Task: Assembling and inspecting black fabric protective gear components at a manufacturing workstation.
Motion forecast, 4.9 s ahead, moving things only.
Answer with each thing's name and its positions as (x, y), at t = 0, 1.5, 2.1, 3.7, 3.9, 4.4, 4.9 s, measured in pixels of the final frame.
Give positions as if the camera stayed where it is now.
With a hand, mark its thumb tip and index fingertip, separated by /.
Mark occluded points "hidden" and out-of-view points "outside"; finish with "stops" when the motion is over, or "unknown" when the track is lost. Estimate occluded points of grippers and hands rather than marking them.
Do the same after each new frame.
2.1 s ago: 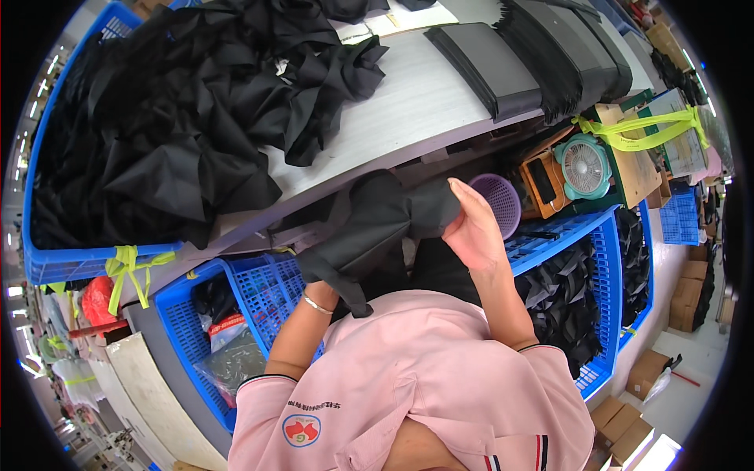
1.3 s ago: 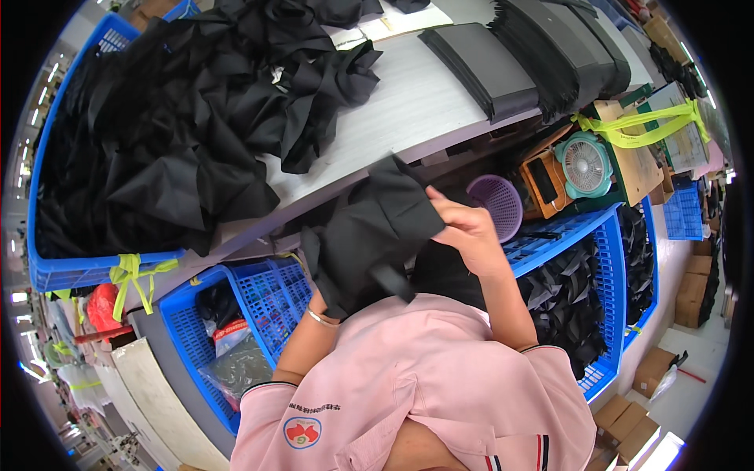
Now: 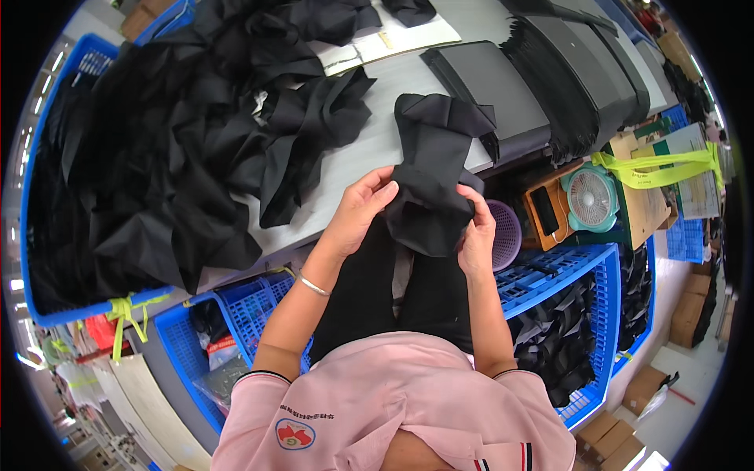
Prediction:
black fabric pouch with loop: (434, 174) (420, 122) (406, 119) (384, 127) (384, 127) (384, 127) (390, 117)
dark gray flat insert sheet: hidden hidden hidden (475, 117) (407, 231) (376, 249) (420, 236)
left hand: (396, 188)/(401, 170) (415, 192)/(411, 178) (386, 181)/(373, 161) (420, 224)/(426, 179) (391, 255)/(431, 230) (399, 255)/(396, 241) (359, 171)/(368, 143)
right hand: (461, 209)/(459, 188) (423, 190)/(437, 196) (422, 185)/(439, 148) (493, 183)/(499, 183) (433, 305)/(431, 303) (411, 303)/(439, 260) (433, 264)/(440, 237)

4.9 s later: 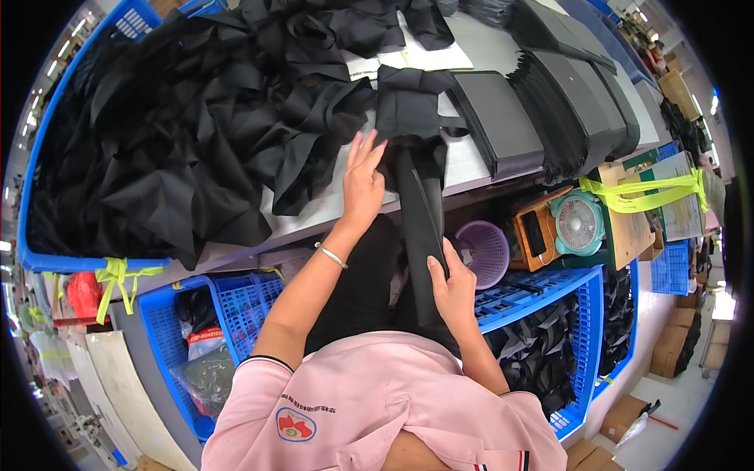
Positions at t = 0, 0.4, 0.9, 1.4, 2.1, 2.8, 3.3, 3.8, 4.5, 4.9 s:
black fabric pouch with loop: (410, 121) (420, 130) (436, 171) (440, 208) (439, 200) (419, 173) (440, 165) (423, 187) (405, 267) (465, 306)
dark gray flat insert sheet: (422, 233) (421, 252) (420, 278) hidden hidden hidden hidden hidden hidden hidden
left hand: (372, 170)/(384, 145) (412, 224)/(428, 207) (399, 247)/(380, 195) (406, 272)/(426, 238) (402, 269)/(410, 232) (368, 248)/(369, 216) (384, 241)/(391, 227) (371, 269)/(378, 236) (354, 245)/(369, 243) (427, 276)/(437, 271)
right hand: (432, 260)/(440, 236) (418, 207)/(425, 207) (440, 229)/(434, 221) (445, 238)/(439, 221) (443, 223)/(433, 209) (396, 231)/(395, 213) (383, 239)/(384, 225) (391, 254)/(397, 238) (425, 269)/(414, 258) (484, 295)/(483, 288)

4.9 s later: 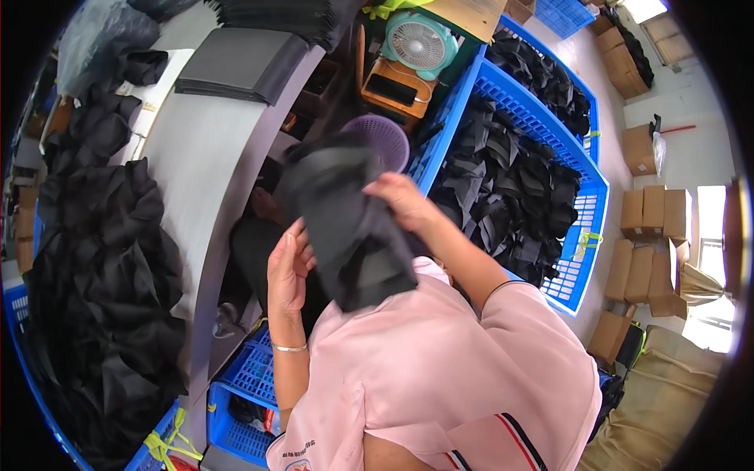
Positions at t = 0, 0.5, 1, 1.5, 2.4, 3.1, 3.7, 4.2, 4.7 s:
black fabric pouch with loop: (127, 194) (127, 194) (134, 193) (232, 198) (238, 229) (259, 278) (310, 279) (226, 281) (227, 257)
left hand: (289, 236)/(302, 218) (246, 235)/(248, 223) (148, 193)/(146, 190) (307, 242)/(300, 230) (196, 206)/(208, 200) (179, 249)/(201, 237) (306, 248)/(301, 230) (234, 236)/(188, 214) (238, 247)/(202, 230)
right hand: (369, 189)/(364, 184) (521, 192)/(531, 184) (265, 185)/(253, 174) (218, 170)/(208, 171) (249, 274)/(257, 264) (249, 227)/(245, 227) (266, 306)/(262, 301) (248, 229)/(243, 220) (232, 175)/(227, 181)

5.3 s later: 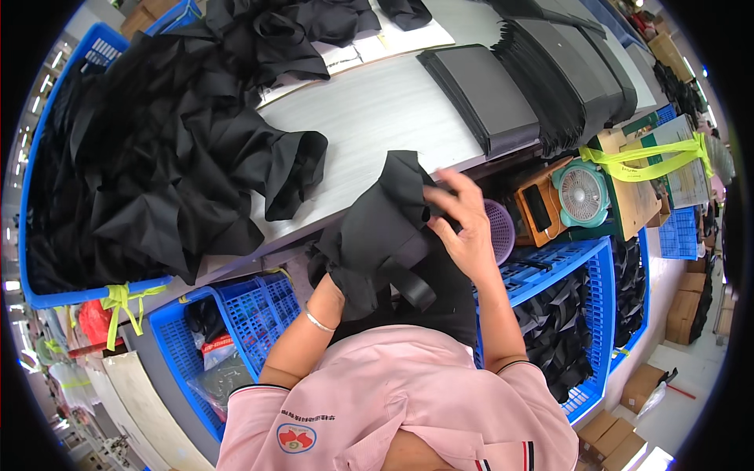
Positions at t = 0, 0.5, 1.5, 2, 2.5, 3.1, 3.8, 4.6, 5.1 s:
black fabric pouch with loop: (377, 235) (388, 135) (381, 113) (339, 111) (352, 115) (346, 111) (346, 111) (346, 111) (351, 134)
dark gray flat insert sheet: hidden hidden hidden hidden (485, 86) (484, 87) (377, 212) (425, 238) (400, 247)
left hand: (396, 236)/(399, 205) (374, 196)/(379, 186) (371, 154)/(368, 145) (300, 147)/(295, 135) (338, 160)/(317, 134) (318, 170)/(300, 151) (371, 251)/(406, 216) (359, 174)/(358, 159) (351, 207)/(344, 175)
right hand: (438, 213)/(445, 184) (453, 106)/(454, 93) (385, 174)/(381, 169) (410, 131)/(414, 122) (392, 169)/(403, 131) (480, 109)/(490, 105) (418, 288)/(416, 289) (445, 263)/(446, 237) (424, 257)/(424, 232)

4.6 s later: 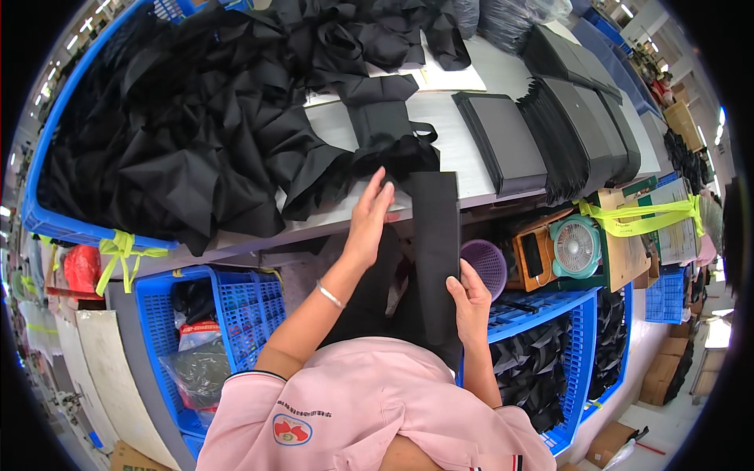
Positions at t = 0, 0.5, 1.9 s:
black fabric pouch with loop: (386, 127) (388, 149) (440, 207)
dark gray flat insert sheet: (436, 253) (414, 256) (432, 291)
left hand: (388, 186)/(385, 175) (371, 216)/(372, 185) (410, 279)/(425, 251)
right hand: (449, 280)/(452, 258) (431, 271)/(434, 249) (449, 244)/(443, 232)

